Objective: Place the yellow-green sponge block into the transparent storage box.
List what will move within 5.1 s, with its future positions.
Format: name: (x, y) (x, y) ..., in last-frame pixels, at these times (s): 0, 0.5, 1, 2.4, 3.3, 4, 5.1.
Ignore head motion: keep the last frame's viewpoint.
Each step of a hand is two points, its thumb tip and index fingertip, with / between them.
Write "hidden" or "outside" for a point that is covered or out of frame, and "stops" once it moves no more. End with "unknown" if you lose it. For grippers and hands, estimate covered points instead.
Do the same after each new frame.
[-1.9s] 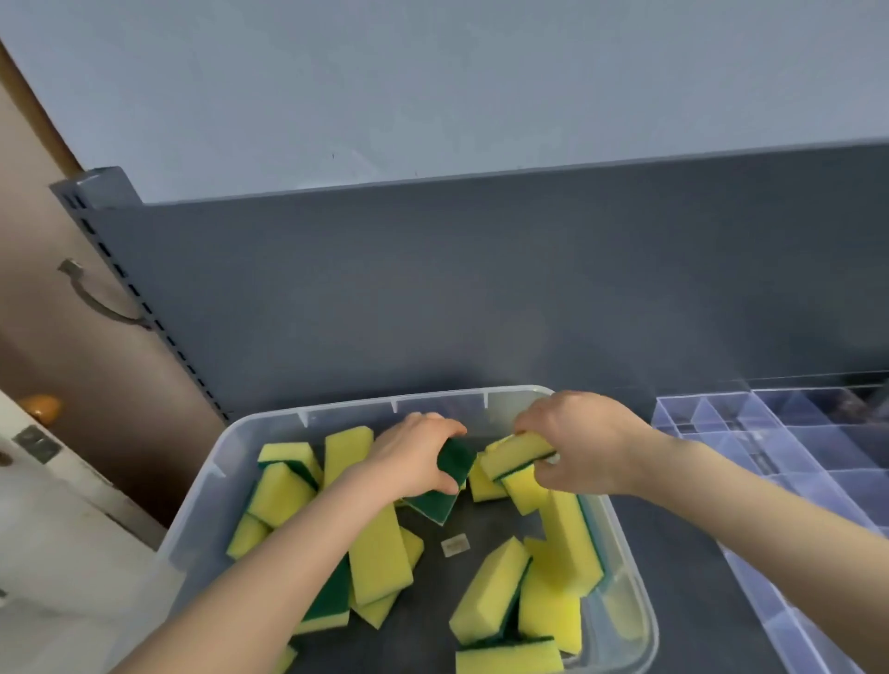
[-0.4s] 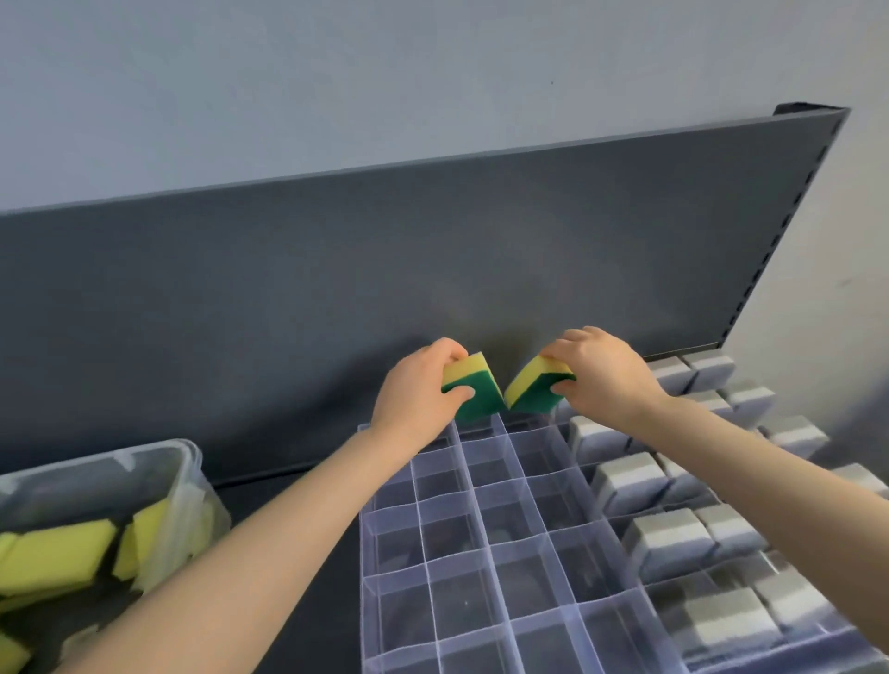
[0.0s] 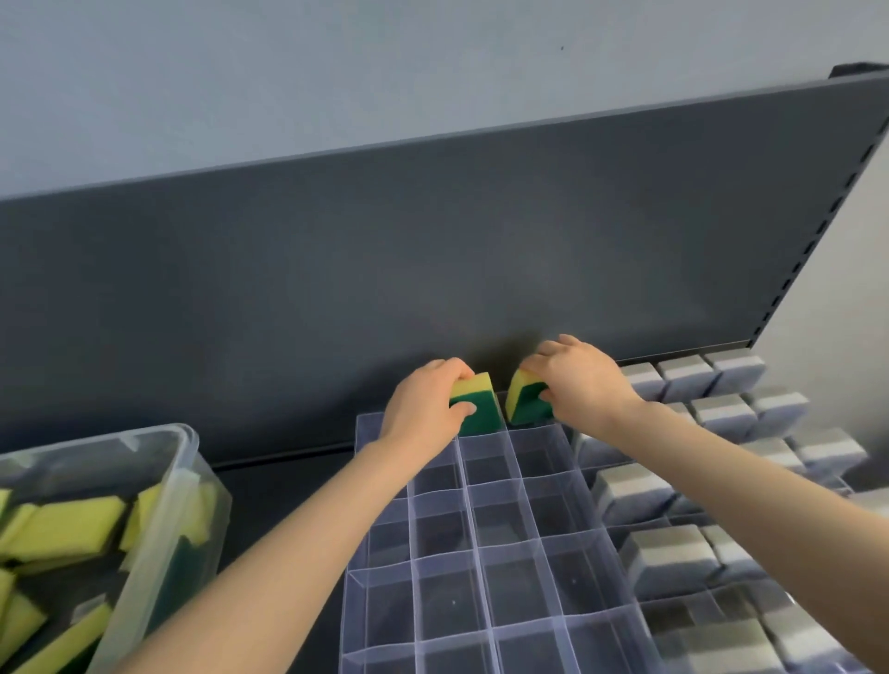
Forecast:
yellow-green sponge: (528, 397) (517, 412) (521, 411) hidden hidden (527, 409) (527, 409)
yellow-green sponge: outside outside outside outside outside (1, 470) (446, 413)
yellow-green sponge: (62, 643) (62, 643) (62, 643) (62, 643) (25, 623) (79, 481) (541, 409)
left hand: (474, 401)/(470, 373) (477, 415)/(477, 396) (478, 416)/(474, 378) outside outside outside (443, 402)/(440, 372)
right hand: (543, 390)/(520, 363) (537, 411)/(517, 397) (522, 403)/(511, 378) (82, 594)/(48, 585) (54, 619)/(56, 582) (100, 499)/(91, 469) (556, 412)/(548, 375)

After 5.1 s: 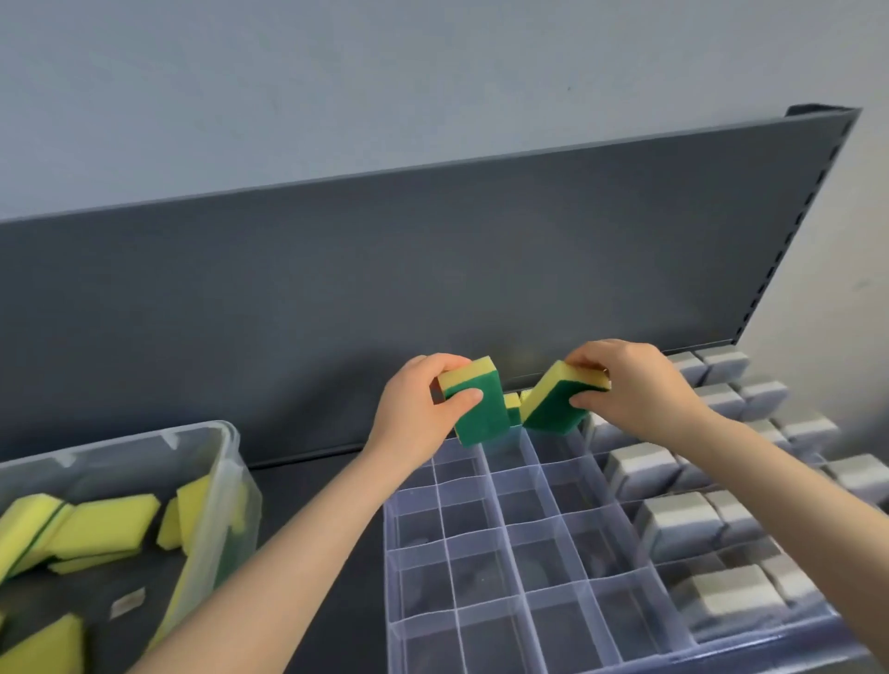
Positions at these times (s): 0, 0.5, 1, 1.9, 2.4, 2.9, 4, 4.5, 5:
yellow-green sponge: (475, 400) (508, 426) (511, 446) stops
yellow-green sponge: (558, 396) (565, 418) (555, 440) stops
yellow-green sponge: (44, 649) (44, 649) (44, 649) (44, 649) (44, 649) (44, 649) outside (63, 470) (250, 421)
yellow-green sponge: (104, 525) (104, 525) (104, 525) (104, 525) (104, 525) (104, 525) (80, 507) (149, 414) (349, 401)
left hand: (475, 388)/(471, 362) (502, 416)/(499, 390) (508, 445)/(506, 420) (360, 445)/(358, 422) (99, 504)/(101, 474) (24, 602)/(37, 557) (13, 585)/(12, 565) (47, 475)/(47, 415) (254, 418)/(265, 369)
right hand: (574, 396)/(565, 364) (576, 414)/(558, 389) (564, 436)/(552, 426) (443, 429)/(439, 408) (225, 489)/(218, 448) (96, 591)/(96, 551) (120, 508)/(113, 482) (180, 427)/(182, 401) (372, 407)/(374, 384)

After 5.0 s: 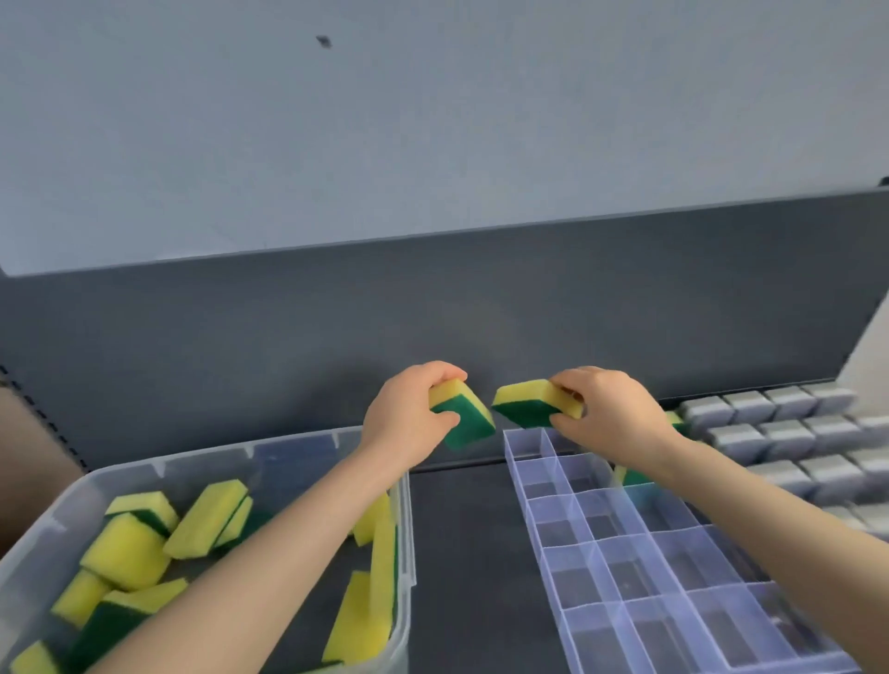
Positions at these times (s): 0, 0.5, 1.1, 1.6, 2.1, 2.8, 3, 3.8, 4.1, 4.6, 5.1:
yellow-green sponge: (463, 413) (627, 439) (671, 484) (672, 501) (665, 504) (674, 502) stops
yellow-green sponge: (535, 403) (697, 431) (732, 470) (718, 496) (712, 499) (722, 493) stops
yellow-green sponge: (206, 518) (206, 518) (206, 518) (206, 518) (206, 518) (206, 518) (206, 518) (223, 508) (231, 506) (224, 488) (219, 484)
yellow-green sponge: (256, 524) (256, 524) (256, 524) (256, 524) (256, 524) (256, 524) (256, 524) (256, 524) (256, 524) (277, 564) (277, 520)
left hand: (453, 413)/(466, 373) (621, 438)/(625, 395) (667, 477)/(669, 438) (673, 502)/(674, 471) (661, 499)/(664, 480) (487, 478)/(473, 453) (393, 498)/(377, 472) (215, 555)/(213, 487) (200, 546)/(218, 490) (202, 504)/(201, 472) (203, 497)/(186, 477)
right hand: (555, 408)/(549, 391) (722, 429)/(698, 408) (748, 454)/(709, 433) (728, 483)/(708, 478) (726, 490)/(706, 485) (569, 468)/(552, 433) (491, 479)/(473, 445) (299, 523)/(289, 508) (270, 532)/(278, 515) (267, 584)/(298, 544) (297, 524)/(295, 492)

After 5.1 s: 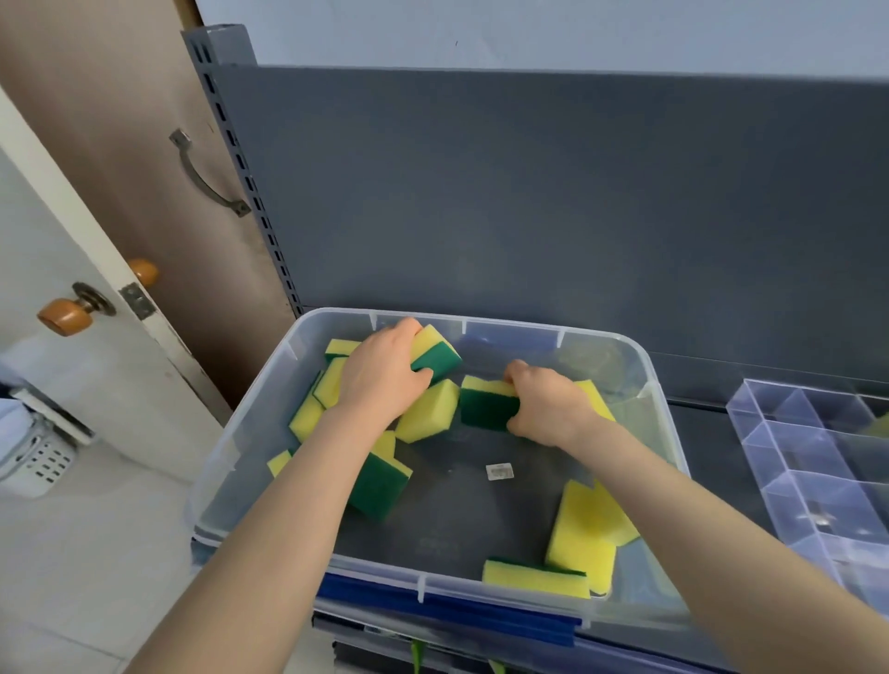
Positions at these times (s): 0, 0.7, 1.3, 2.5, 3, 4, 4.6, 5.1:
yellow-green sponge: (433, 353) (601, 315) outside outside outside outside stops
yellow-green sponge: (489, 404) (702, 368) outside outside outside hidden hidden hidden
yellow-green sponge: (428, 411) (428, 411) (428, 411) (428, 411) (428, 411) (428, 411) (428, 411) (442, 427)
left hand: (427, 362)/(415, 339) (603, 326)/(587, 284) outside outside outside (618, 437)/(602, 397) (413, 440)/(412, 407) (408, 493)/(418, 447)
right hand: (514, 415)/(511, 383) (727, 380)/(731, 328) outside outside outside (814, 465)/(783, 426) (521, 459)/(509, 428) (469, 458)/(461, 421)

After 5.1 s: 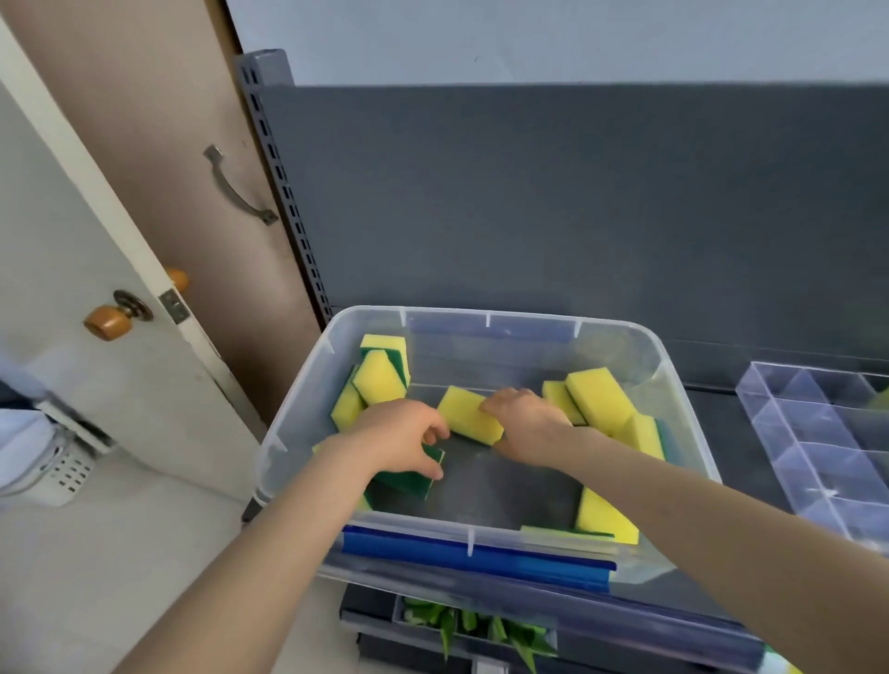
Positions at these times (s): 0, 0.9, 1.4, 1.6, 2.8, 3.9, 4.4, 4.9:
yellow-green sponge: (411, 472) (435, 425) (537, 365) (642, 349) outside outside outside outside
yellow-green sponge: (469, 414) (532, 429) (648, 381) (754, 363) outside outside hidden hidden
left hand: (444, 473)/(449, 431) (460, 415)/(458, 385) (555, 355)/(555, 324) (661, 334)/(663, 299) outside outside (839, 490)/(826, 456) (534, 419)/(531, 395)
right hand: (497, 442)/(487, 408) (523, 403)/(538, 393) (663, 370)/(654, 336) (782, 357)/(770, 314) outside outside outside (671, 426)/(643, 389)

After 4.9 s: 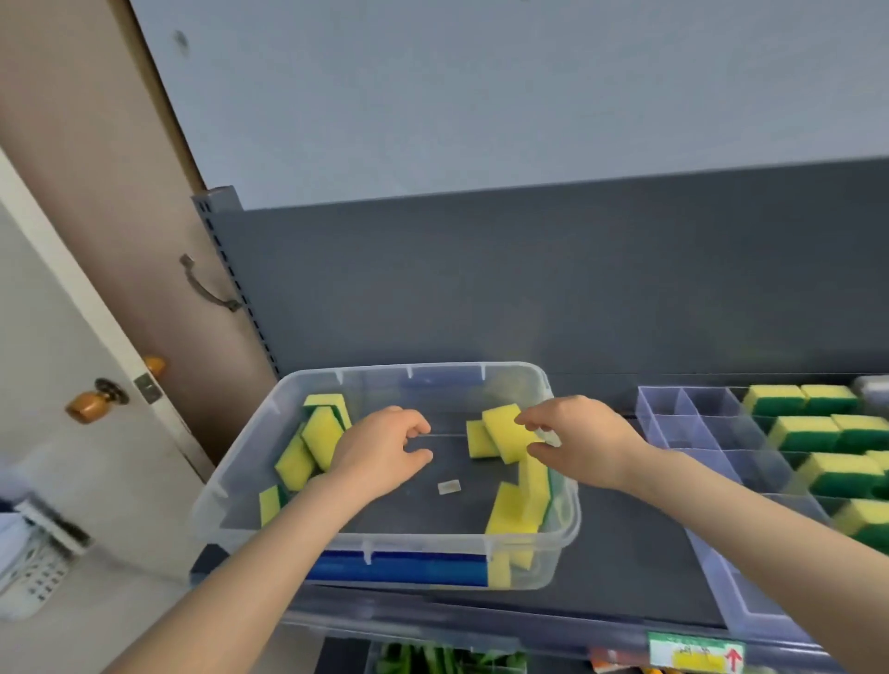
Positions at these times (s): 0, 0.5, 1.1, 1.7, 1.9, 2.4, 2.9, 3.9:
yellow-green sponge: (359, 473) (355, 476) (352, 443) (384, 474) (384, 456) (406, 377) (596, 321) (699, 377)
yellow-green sponge: (510, 431) (494, 422) (482, 425) (450, 437) (450, 434) (474, 380) (664, 337) (733, 381)
left hand: (430, 445)/(430, 426) (376, 456)/(380, 437) (353, 482)/(372, 450) (370, 495)/(399, 462) (380, 476)/(404, 461) (407, 385)/(408, 358) (576, 329)/(586, 303) (673, 383)/(676, 358)
right hand: (529, 437)/(511, 411) (493, 443)/(489, 425) (501, 456)/(489, 429) (468, 452)/(444, 418) (468, 451)/(445, 417) (490, 392)/(485, 364) (689, 346)/(668, 314) (742, 379)/(708, 357)

